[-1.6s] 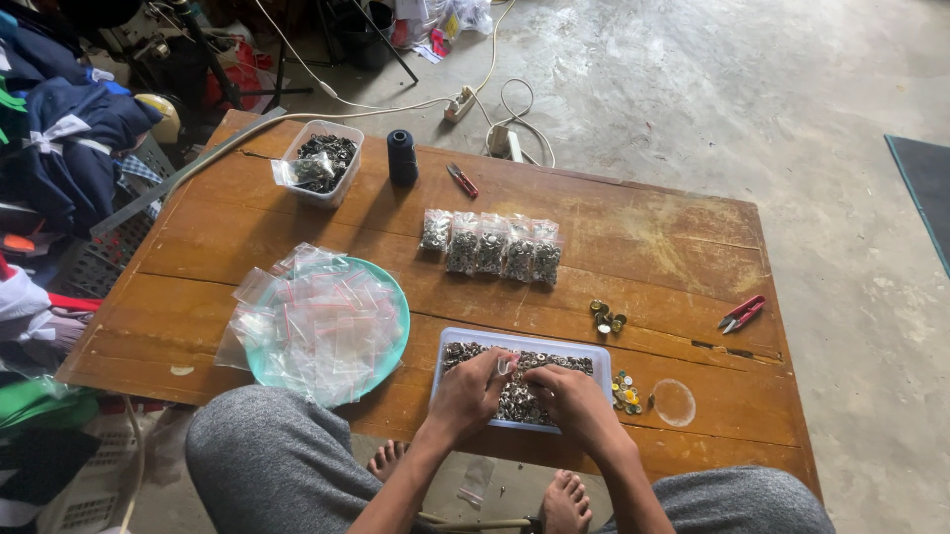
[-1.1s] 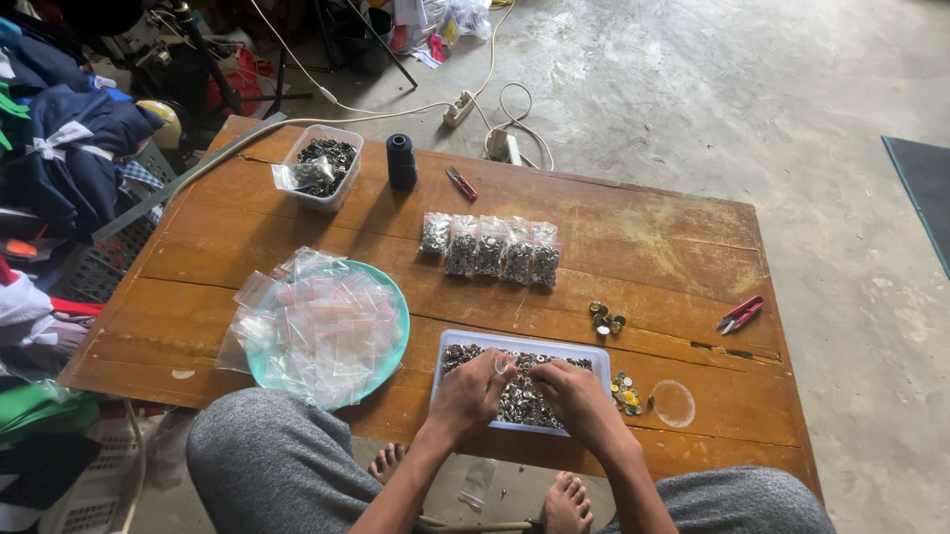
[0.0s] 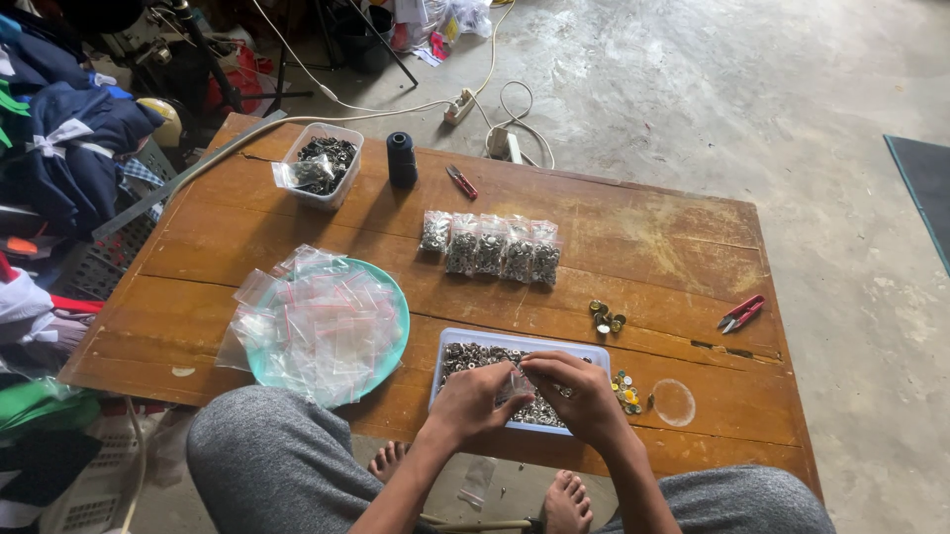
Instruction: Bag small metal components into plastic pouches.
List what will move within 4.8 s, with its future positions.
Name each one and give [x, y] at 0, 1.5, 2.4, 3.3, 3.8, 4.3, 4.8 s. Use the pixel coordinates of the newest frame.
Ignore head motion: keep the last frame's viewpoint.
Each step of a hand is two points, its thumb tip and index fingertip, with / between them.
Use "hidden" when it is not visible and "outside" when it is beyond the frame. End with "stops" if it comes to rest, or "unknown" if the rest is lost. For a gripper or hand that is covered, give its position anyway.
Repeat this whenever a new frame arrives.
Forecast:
small clear plastic pouch: [517, 386] [512, 386] [514, 383] [514, 386] [513, 384] [514, 383] [506, 360]
left hand: [533, 397]/[505, 389] [533, 398]/[504, 392] [531, 397]/[511, 385] [534, 399]/[509, 385] [533, 397]/[507, 387] [533, 397]/[518, 383] [522, 379]/[519, 345]
right hand: [528, 380]/[521, 367] [526, 382]/[520, 371] [535, 377]/[532, 368] [530, 383]/[528, 364] [529, 382]/[521, 366] [538, 375]/[533, 359] [541, 408]/[537, 376]

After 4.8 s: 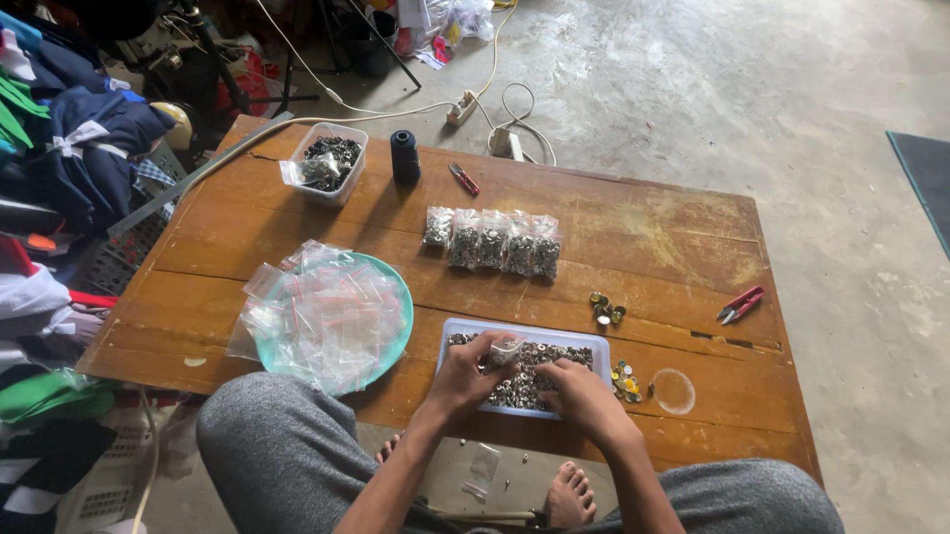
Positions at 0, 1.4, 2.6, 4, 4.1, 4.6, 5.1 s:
left hand: [518, 369]/[516, 337] [530, 355]/[517, 333] [540, 364]/[526, 354] stops
right hand: [539, 400]/[535, 369] [545, 352]/[538, 345] [530, 347]/[526, 337] [521, 339]/[520, 328] [520, 341]/[518, 329] [520, 345]/[522, 340] [528, 354]/[526, 344]

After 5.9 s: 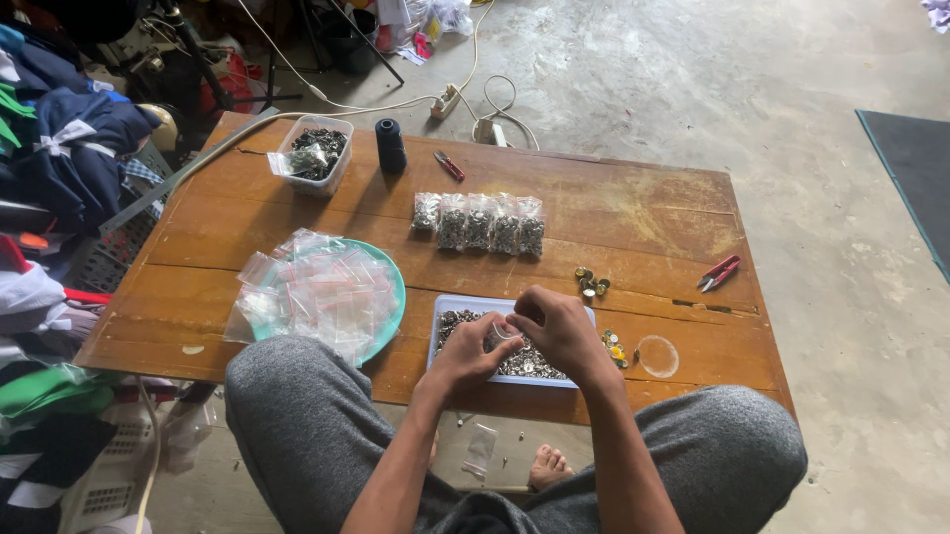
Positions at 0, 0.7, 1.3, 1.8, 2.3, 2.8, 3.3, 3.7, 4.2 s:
small clear plastic pouch: [500, 335] [497, 338] [484, 320] [471, 318] [471, 331] [486, 340] [498, 357] stops
left hand: [522, 343]/[511, 335] [524, 344]/[508, 339] [502, 332]/[495, 300] [501, 321]/[486, 305] [500, 329]/[487, 329] [505, 341]/[496, 342] [516, 362]/[503, 352] stops
right hand: [509, 323]/[513, 314] [511, 333]/[504, 323] [517, 313]/[520, 307] [500, 359]/[498, 351] [515, 348]/[507, 340] [524, 332]/[512, 321] [519, 352]/[505, 338] [520, 350]/[510, 346] [509, 349]/[512, 349]

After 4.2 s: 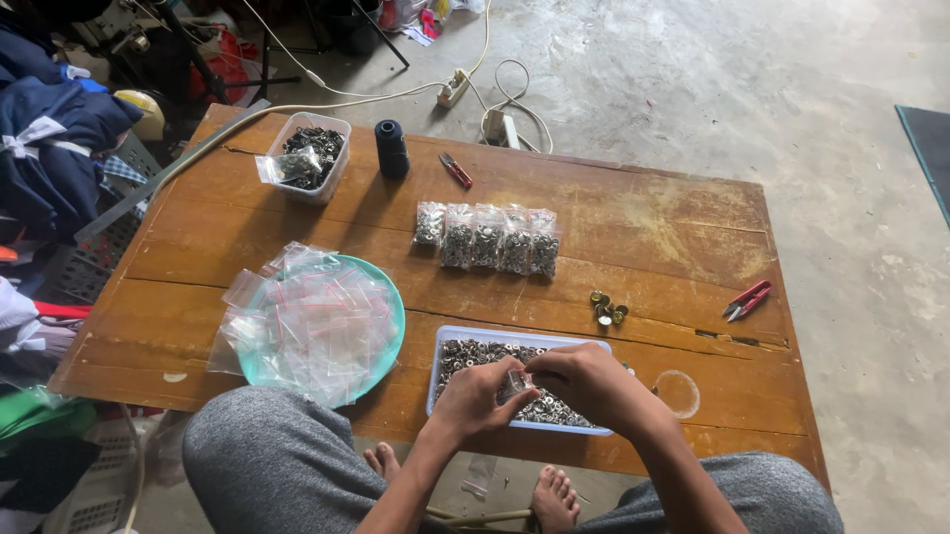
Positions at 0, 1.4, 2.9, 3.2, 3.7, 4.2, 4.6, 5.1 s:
small clear plastic pouch: [517, 386] [492, 360] [479, 360] [485, 360] [480, 363] [477, 356] [479, 357] [497, 372]
left hand: [537, 395]/[522, 373] [521, 385]/[510, 337] [505, 363]/[504, 350] [509, 368]/[506, 364] [506, 365]/[497, 351] [495, 355]/[494, 346] [498, 360]/[496, 350] [514, 378]/[508, 368]
right hand: [529, 382]/[532, 382] [534, 387]/[538, 390] [534, 379]/[540, 382] [535, 381]/[541, 383] [535, 374]/[531, 371] [525, 387]/[525, 392] [535, 376]/[524, 374] [528, 364]/[524, 350]

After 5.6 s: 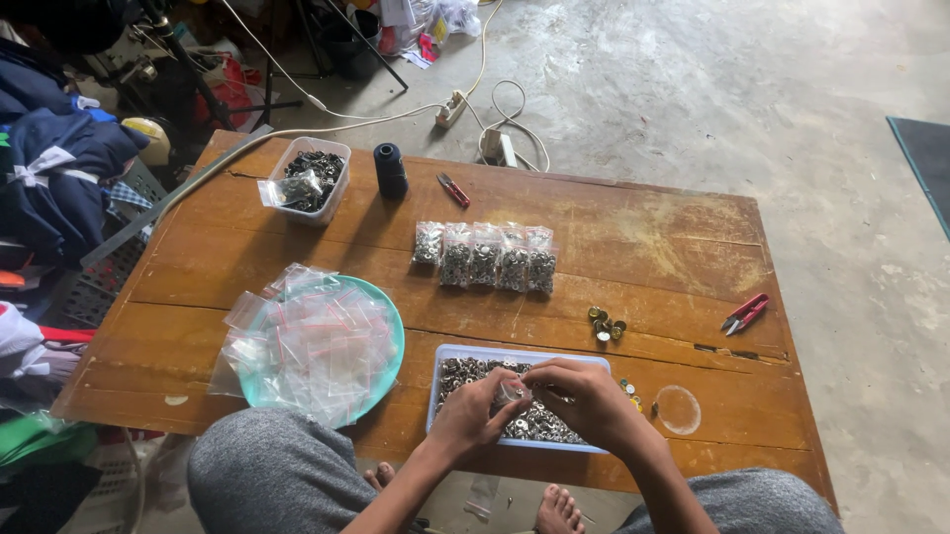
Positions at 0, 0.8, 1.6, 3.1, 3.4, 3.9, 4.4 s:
small clear plastic pouch: [509, 395] [511, 394] [509, 397] [497, 380] stops
left hand: [531, 404]/[518, 389] [531, 403]/[521, 387] [531, 405]/[519, 388] [518, 390]/[517, 372] stops

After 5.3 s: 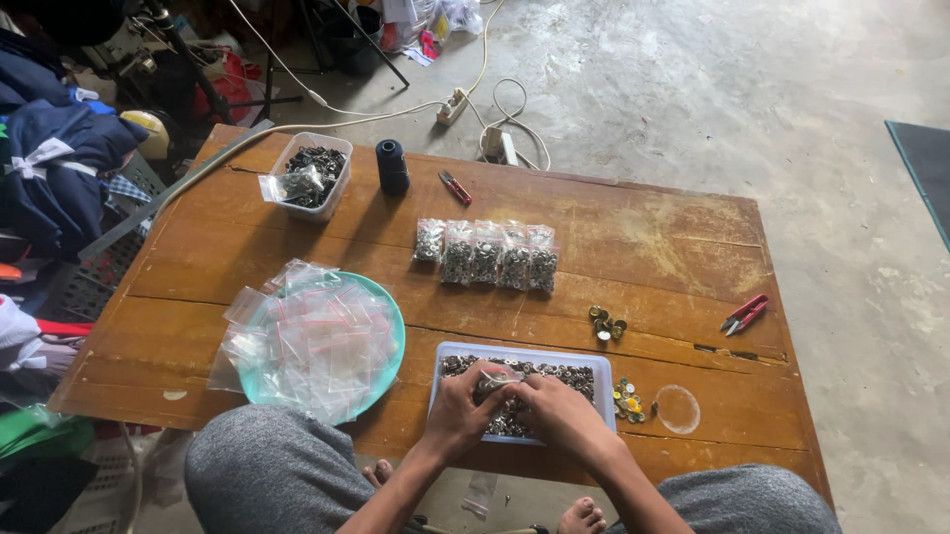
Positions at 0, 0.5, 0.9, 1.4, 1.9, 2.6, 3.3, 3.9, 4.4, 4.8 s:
small clear plastic pouch: [494, 386] [496, 385] [514, 392] [515, 397] [515, 401] [514, 399] [491, 380] [497, 381] [504, 373] [510, 376]
left hand: [516, 389]/[512, 379] [515, 388]/[511, 376] [526, 404]/[520, 390] [529, 411]/[518, 387] [529, 413]/[519, 388] [530, 416]/[521, 391] [517, 398]/[495, 379] [526, 393]/[510, 382] [526, 375]/[514, 372] [532, 378]/[516, 381]
right hand: [519, 413]/[506, 392] [528, 390]/[526, 383] [533, 381]/[528, 369] [530, 395]/[520, 385] [531, 396]/[523, 385] [538, 397]/[531, 386] [538, 400]/[542, 370] [517, 391]/[526, 374] [525, 375]/[538, 387] [532, 367]/[550, 385]

